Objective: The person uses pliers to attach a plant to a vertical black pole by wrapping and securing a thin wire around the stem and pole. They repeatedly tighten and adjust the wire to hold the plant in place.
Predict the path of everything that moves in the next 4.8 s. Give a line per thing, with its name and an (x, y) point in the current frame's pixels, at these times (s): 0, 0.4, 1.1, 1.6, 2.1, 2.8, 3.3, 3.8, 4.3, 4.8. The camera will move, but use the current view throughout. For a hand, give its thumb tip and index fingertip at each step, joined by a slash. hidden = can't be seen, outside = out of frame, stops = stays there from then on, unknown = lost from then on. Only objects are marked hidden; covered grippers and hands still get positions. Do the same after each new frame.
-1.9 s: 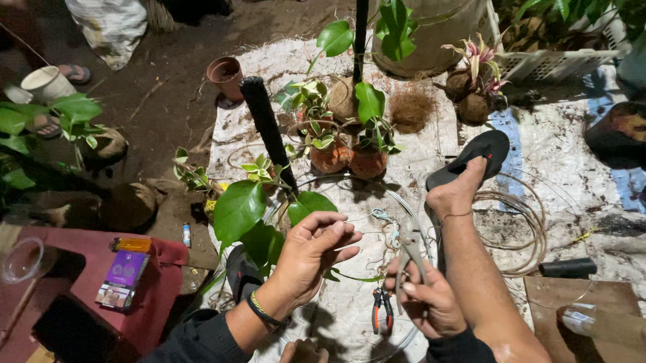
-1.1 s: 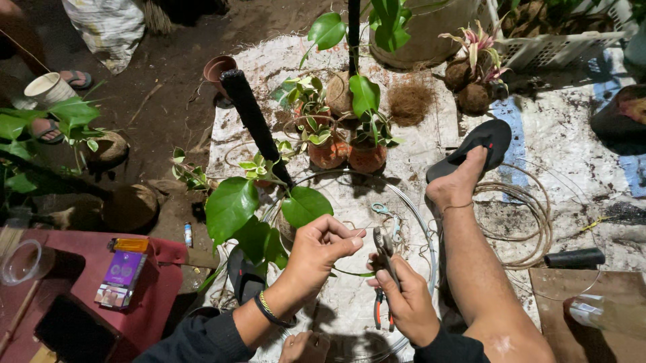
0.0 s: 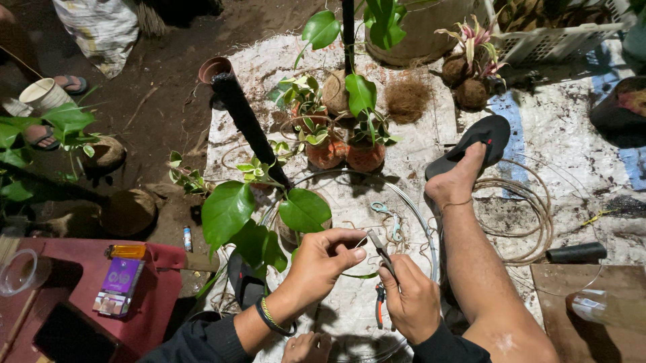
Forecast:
grey metal pliers: (383, 253) (383, 256) (383, 255) (384, 255) (384, 256) (371, 253) (391, 259) (392, 290) (396, 292) (401, 297)
short piece of thin wire: (362, 240) (362, 242) (363, 242) (363, 242) (362, 248) (356, 243) (363, 231) (383, 262) (388, 270) (388, 287)
left hand: (363, 254)/(366, 239) (362, 256)/(365, 241) (362, 253)/(366, 242) (363, 255)/(368, 242) (363, 259)/(368, 247) (357, 254)/(358, 250) (356, 241)/(359, 234) (369, 264)/(380, 258) (375, 279)/(389, 266) (399, 303)/(391, 279)
right hand: (382, 267)/(385, 267) (384, 268)/(388, 267) (384, 269)/(390, 267) (386, 267)/(397, 260) (384, 264)/(386, 269) (375, 270)/(377, 248) (385, 270)/(378, 250) (392, 306)/(371, 308) (389, 310)/(381, 316) (405, 311)/(385, 297)

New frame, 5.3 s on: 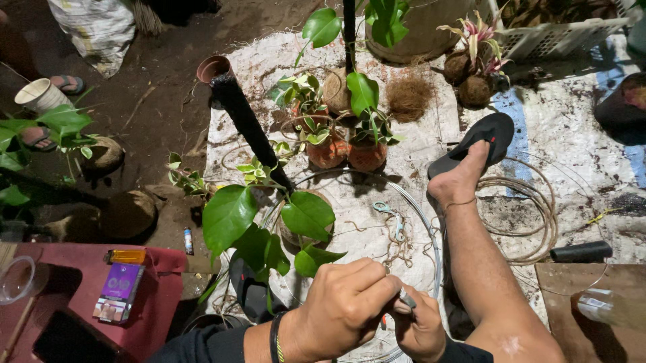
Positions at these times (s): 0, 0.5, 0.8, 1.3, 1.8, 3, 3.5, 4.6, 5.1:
grey metal pliers: (406, 298) (397, 286) (397, 287) (395, 286) (391, 288) (400, 269) (404, 268) (396, 267) (403, 267)
short piece of thin wire: (389, 276) (389, 264) (388, 263) hidden hidden (391, 255) (392, 257) (387, 257) (393, 250)
left hand: (386, 308)/(395, 288) (371, 280)/(384, 251) (372, 278)/(379, 253) (364, 248)/(367, 244) (366, 249)/(367, 244) (378, 263)/(382, 246) (385, 267)/(391, 259) (376, 264)/(383, 261) (379, 262)/(389, 250)
right hand: (395, 302)/(388, 282) (387, 295)/(378, 289) (385, 295)/(372, 298) (393, 298)/(373, 283) (392, 299)/(369, 294) (413, 294)/(404, 252) (413, 283)/(406, 246) (401, 281)/(396, 254) (413, 282)/(398, 250)

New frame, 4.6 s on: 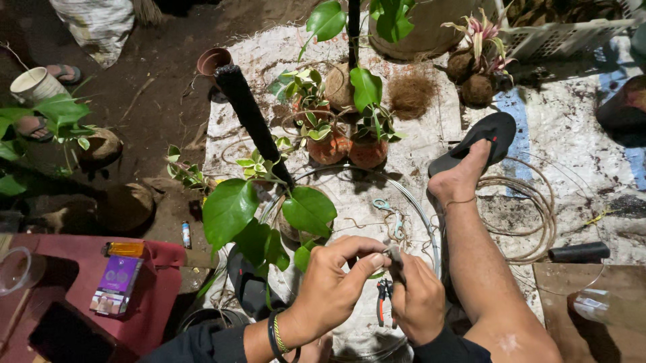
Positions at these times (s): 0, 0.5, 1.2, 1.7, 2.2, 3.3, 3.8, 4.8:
grey metal pliers: (395, 262) (402, 263) (396, 284) (401, 288) (406, 293) (406, 297) (408, 302) (399, 283)
short piece of thin wire: (387, 252) (393, 245) (389, 260) (396, 272) (404, 279) (403, 282) (397, 275) (384, 260)
left hand: (376, 259)/(383, 257) (379, 257)/(389, 245) (377, 263)/(390, 259) (385, 268)/(400, 268) (386, 278)/(404, 275) (391, 280)/(405, 274) (391, 308)/(392, 289) (371, 263)/(380, 248)
right hand: (400, 277)/(395, 250) (411, 277)/(398, 246) (391, 297)/(378, 296) (393, 303)/(380, 291) (375, 315)/(386, 320) (394, 313)/(386, 314) (399, 302)/(388, 302) (394, 300)/(378, 295)

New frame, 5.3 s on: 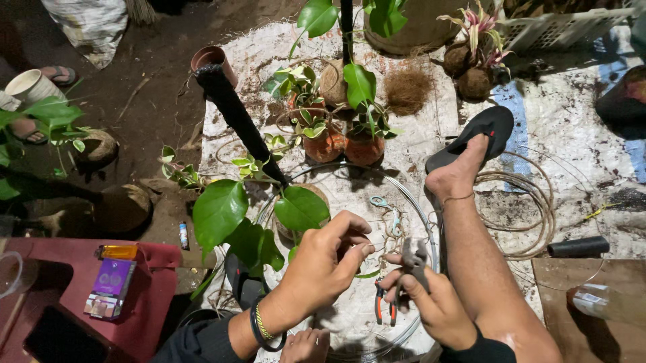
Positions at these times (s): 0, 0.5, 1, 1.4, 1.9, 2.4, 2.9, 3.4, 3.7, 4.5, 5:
grey metal pliers: (414, 266) (389, 264) (392, 256) (397, 255) (393, 253) (404, 250) (366, 276) (372, 278) (361, 281) stops
short piece of thin wire: (368, 242) (371, 246) (370, 230) (377, 235) (379, 239) (360, 228) hidden hidden hidden hidden hidden
black pole with broad-leaved plant and fibre ball base: (262, 156) (262, 156) (262, 156) (262, 156) (262, 156) (262, 156) (262, 156) (262, 156) (262, 156) (262, 156) (245, 134)
left hand: (369, 245)/(366, 232) (368, 250)/(369, 231) (362, 234)/(358, 232) (369, 239)/(364, 237) (377, 246)/(366, 249) (366, 233)/(359, 238) (346, 331)/(343, 332) (340, 299)/(342, 303) (342, 318)/(338, 301) (238, 253)/(244, 255) (261, 123)/(241, 84)
right hand: (406, 276)/(388, 261) (385, 278)/(383, 259) (384, 265)/(380, 246) (387, 261)/(384, 255) (382, 261)/(378, 256) (397, 257)/(387, 251) (351, 285)/(365, 270) (369, 267)/(375, 263) (403, 253)/(403, 248) (467, 135)/(457, 131) (395, 256)/(391, 259)

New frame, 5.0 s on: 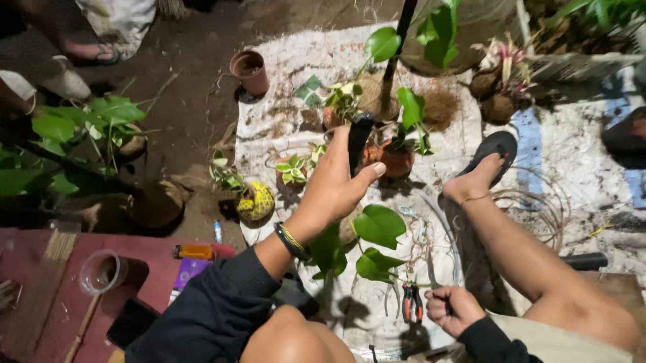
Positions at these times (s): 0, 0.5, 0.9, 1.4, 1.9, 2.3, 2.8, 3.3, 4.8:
black pole with broad-leaved plant and fibre ball base: (351, 171) (362, 200) (385, 204) (369, 190) (378, 190) (391, 195) (397, 193) (403, 186) (425, 195)
knife with dark handle: (432, 276) (443, 282) (484, 311) (477, 264) (443, 250) (432, 241) (436, 243) (458, 242) (467, 241)
left hand: (381, 167)/(361, 131) (392, 150)/(368, 151) (432, 178)/(399, 188) (398, 135)/(381, 162) (418, 152)/(395, 178) (436, 164)/(425, 191) (443, 162)/(427, 192) (429, 177)/(424, 174) (465, 178)/(456, 180)
right hand: (433, 285)/(429, 287) (459, 304)/(452, 311) (485, 335)/(482, 326) (482, 305)/(471, 283) (456, 298)/(457, 262) (445, 286)/(443, 252) (447, 288)/(448, 254) (466, 290)/(467, 254) (475, 293)/(478, 256)

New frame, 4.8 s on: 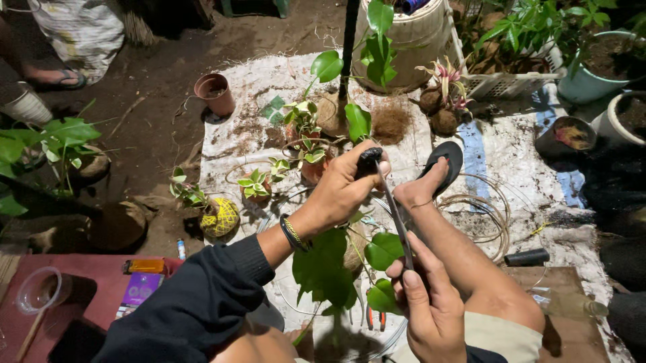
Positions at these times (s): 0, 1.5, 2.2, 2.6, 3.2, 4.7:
black pole with broad-leaved plant and fibre ball base: (358, 188) (372, 199) (373, 201) (374, 202) (384, 208) (382, 192)
knife with dark handle: (400, 228) (412, 232) (413, 234) (413, 236) (425, 244) (439, 234)
left hand: (388, 168)/(382, 171) (407, 177)/(386, 192) (409, 181)/(389, 195) (409, 184)/(386, 196) (420, 190)/(399, 203) (416, 170)/(400, 188)
right hand: (408, 276)/(410, 241) (425, 294)/(430, 258) (427, 297)/(431, 260) (428, 296)/(432, 260) (466, 320)/(447, 271) (459, 277)/(449, 238)

